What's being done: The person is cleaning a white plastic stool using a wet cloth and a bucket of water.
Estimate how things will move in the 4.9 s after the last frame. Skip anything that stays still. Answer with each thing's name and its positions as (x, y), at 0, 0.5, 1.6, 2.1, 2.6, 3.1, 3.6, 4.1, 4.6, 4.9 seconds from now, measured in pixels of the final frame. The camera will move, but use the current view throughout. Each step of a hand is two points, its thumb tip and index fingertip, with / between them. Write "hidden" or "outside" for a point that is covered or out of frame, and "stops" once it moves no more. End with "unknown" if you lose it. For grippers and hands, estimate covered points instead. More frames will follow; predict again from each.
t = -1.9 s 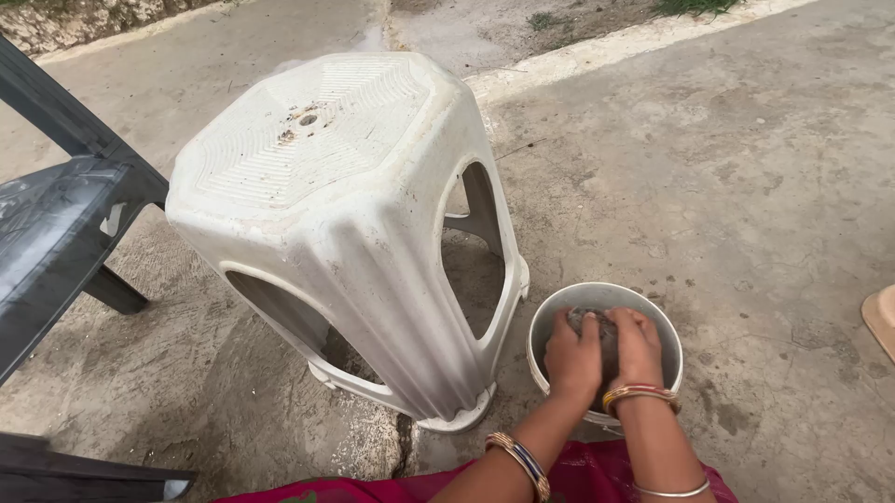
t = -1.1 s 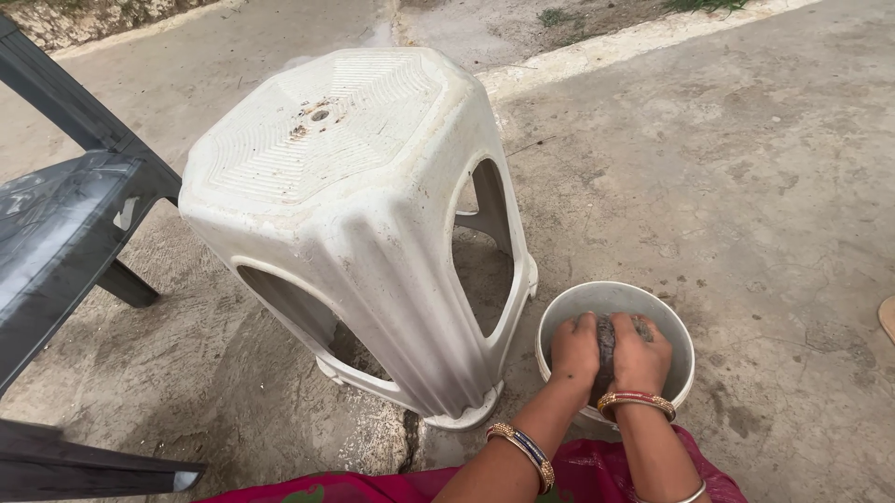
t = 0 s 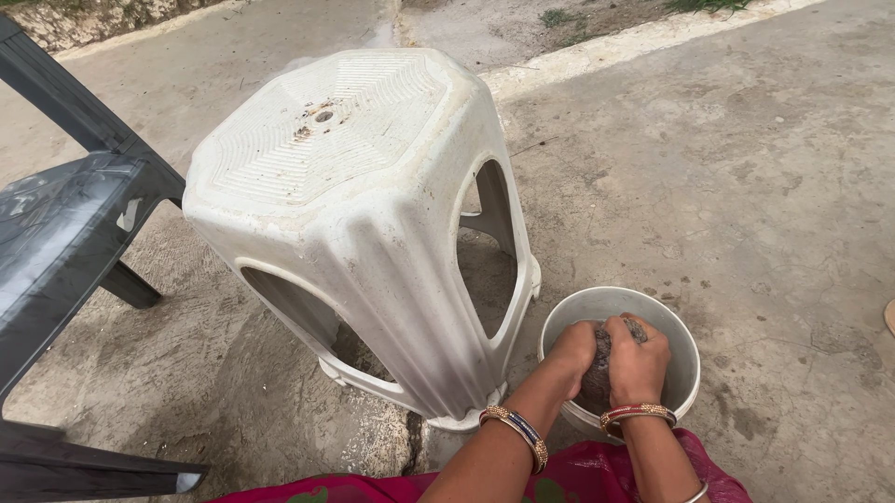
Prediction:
grey-brown wet cloth: (601, 363) (611, 353) (632, 343) (592, 313) (454, 181) (190, 103) (228, 168) (311, 134) (287, 146) (312, 129)
left hand: (590, 324)/(603, 343) (591, 301)/(596, 314) (606, 307)/(588, 317) (561, 294)/(555, 284) (351, 164)/(372, 151) (20, 77)/(38, 88) (157, 168)/(113, 136) (106, 136)/(136, 165) (151, 168)/(159, 155) (151, 158)/(163, 153)
right hand: (612, 321)/(609, 328) (630, 313)/(626, 315) (664, 307)/(658, 314) (627, 315)/(637, 286) (526, 150)/(556, 134) (160, 2)/outside (185, 201)/(208, 161) (268, 139)/(308, 113) (238, 166)/(265, 131) (251, 156)/(294, 110)

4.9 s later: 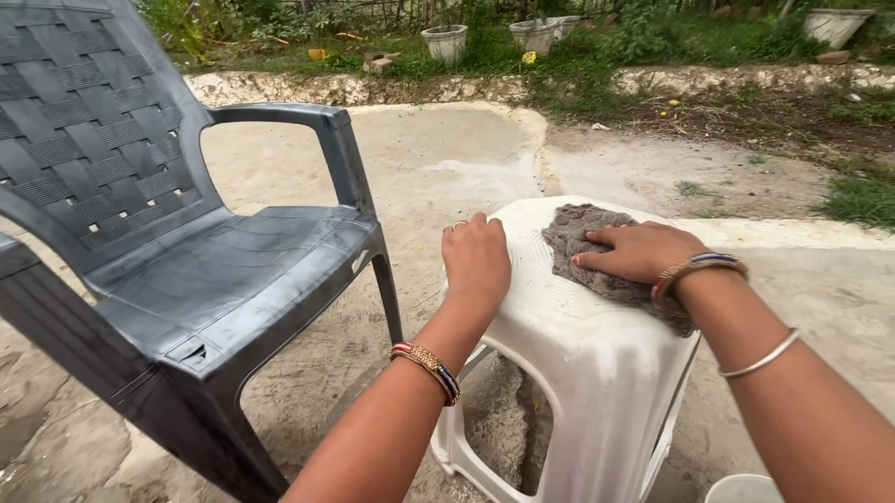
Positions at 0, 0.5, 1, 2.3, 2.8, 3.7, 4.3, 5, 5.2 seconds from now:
grey-brown wet cloth: (613, 258) (588, 253) (604, 250) (614, 229) (580, 249) (550, 232) (641, 250) (624, 246) (621, 242)
left hand: (490, 241)/(492, 239) (491, 236)/(493, 234) (487, 241)/(477, 231) (472, 237)/(491, 229) (465, 234)/(471, 220) (480, 238)/(446, 219) (478, 245)/(460, 224) stops
right hand: (574, 265)/(588, 238) (561, 263)/(556, 242) (569, 248)/(561, 227) (594, 229)/(596, 223) (533, 272)/(511, 258) (500, 233)/(489, 220) (616, 213)/(625, 218) (582, 257)/(601, 224) (581, 258)/(597, 222)

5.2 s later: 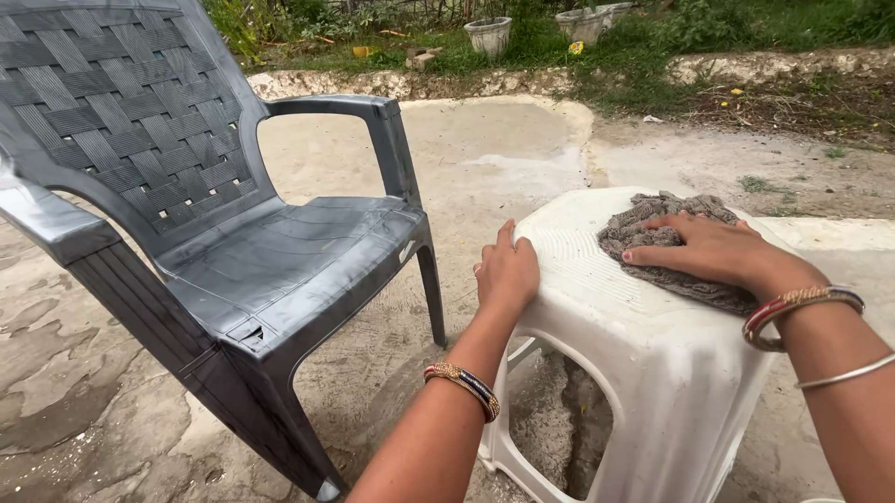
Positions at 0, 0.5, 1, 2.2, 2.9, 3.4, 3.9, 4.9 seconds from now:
grey-brown wet cloth: (677, 247) (605, 259) (708, 254) (637, 216) (624, 279) (687, 235) (638, 282) (597, 253)
left hand: (520, 241)/(506, 220) (521, 244)/(509, 224) (525, 243)/(509, 225) (528, 238)/(516, 220) (519, 220)/(510, 225) (525, 229)/(516, 222) (518, 235)/(509, 225) (531, 219)/(528, 213)
right hand: (632, 263)/(650, 225) (582, 282)/(579, 241) (683, 264)/(682, 233) (612, 222)/(599, 198) (671, 317)/(602, 267) (683, 259)/(657, 225) (668, 315)/(606, 269) (582, 274)/(556, 234)

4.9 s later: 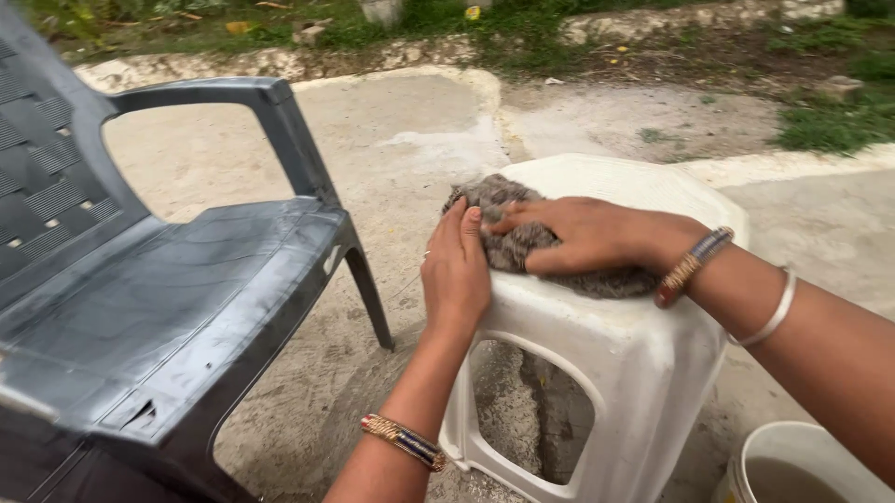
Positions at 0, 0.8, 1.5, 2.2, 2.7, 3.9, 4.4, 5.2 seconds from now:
grey-brown wet cloth: (545, 240) (713, 219) outside hidden hidden outside outside (632, 238)
left hand: (469, 212)/(462, 203) (678, 218)/(627, 214) (814, 277)/(742, 240) outside unknown
right hand: (533, 267)/(497, 224) (688, 227)/(680, 194) outside unknown

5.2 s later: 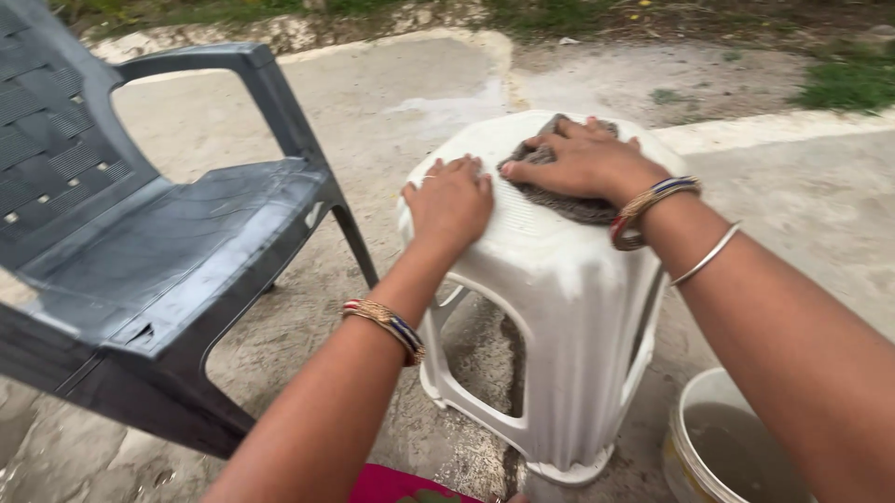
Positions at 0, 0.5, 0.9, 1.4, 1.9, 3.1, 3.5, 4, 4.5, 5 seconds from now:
grey-brown wet cloth: (571, 170) (550, 187) (581, 197) (563, 159) (572, 210) (594, 194) (548, 157) (465, 189) (589, 167) (458, 180)
left hand: (484, 176)/(476, 161) (469, 179)/(438, 157) (461, 180)/(435, 162) (458, 179)/(429, 166) (455, 180)/(430, 165) (460, 177)/(426, 162) (439, 160)/(421, 159) (372, 163)/(376, 151) (407, 195)/(376, 161) (412, 197)/(374, 167)
right hand: (506, 182)/(530, 143) (531, 210)/(522, 180) (560, 204)/(557, 181) (531, 180)/(525, 150) (581, 240)/(559, 203) (594, 212)/(578, 175) (498, 163)/(499, 129) (422, 201)/(417, 178) (562, 180)/(567, 162) (436, 197)/(403, 183)

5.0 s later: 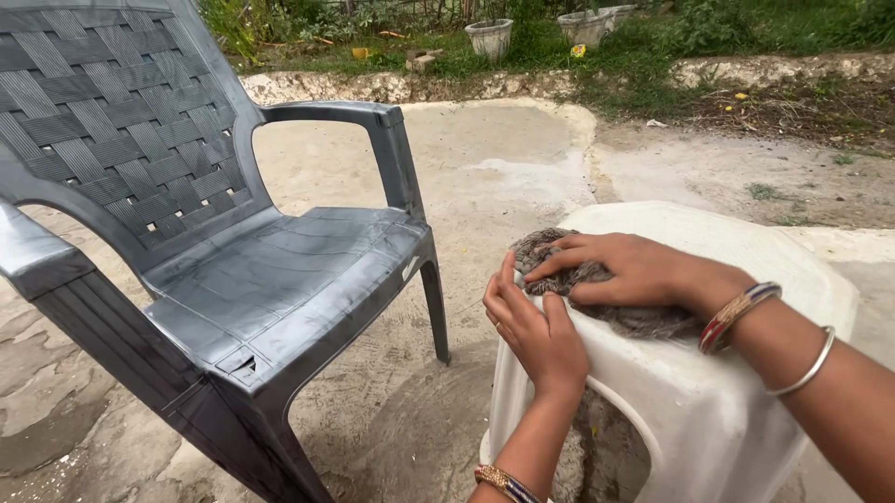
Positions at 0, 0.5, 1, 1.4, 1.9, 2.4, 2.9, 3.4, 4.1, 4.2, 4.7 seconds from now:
grey-brown wet cloth: (601, 284) (654, 242) (736, 261) (783, 283) (774, 327) (717, 349) (727, 390) (682, 476) (735, 411) (739, 420) (733, 434)
left hand: (549, 295)/(510, 254) (552, 302)/(576, 282) (557, 299)/(578, 282) (561, 300)/(579, 283) (560, 296)/(575, 278) (607, 280)/(617, 251) (702, 286)/(696, 295) (709, 331)/(719, 333) (684, 334)/(697, 320) (694, 360)/(716, 332) (710, 383)/(728, 336)
right hand: (574, 298)/(534, 274) (606, 234)/(597, 208) (692, 228)/(736, 214) (734, 249)/(796, 248) (718, 277)/(792, 299) (663, 314)/(721, 306) (646, 405)/(703, 379) outside/(659, 483) (666, 401)/(704, 366) (662, 406)/(703, 381) (645, 427)/(693, 406)

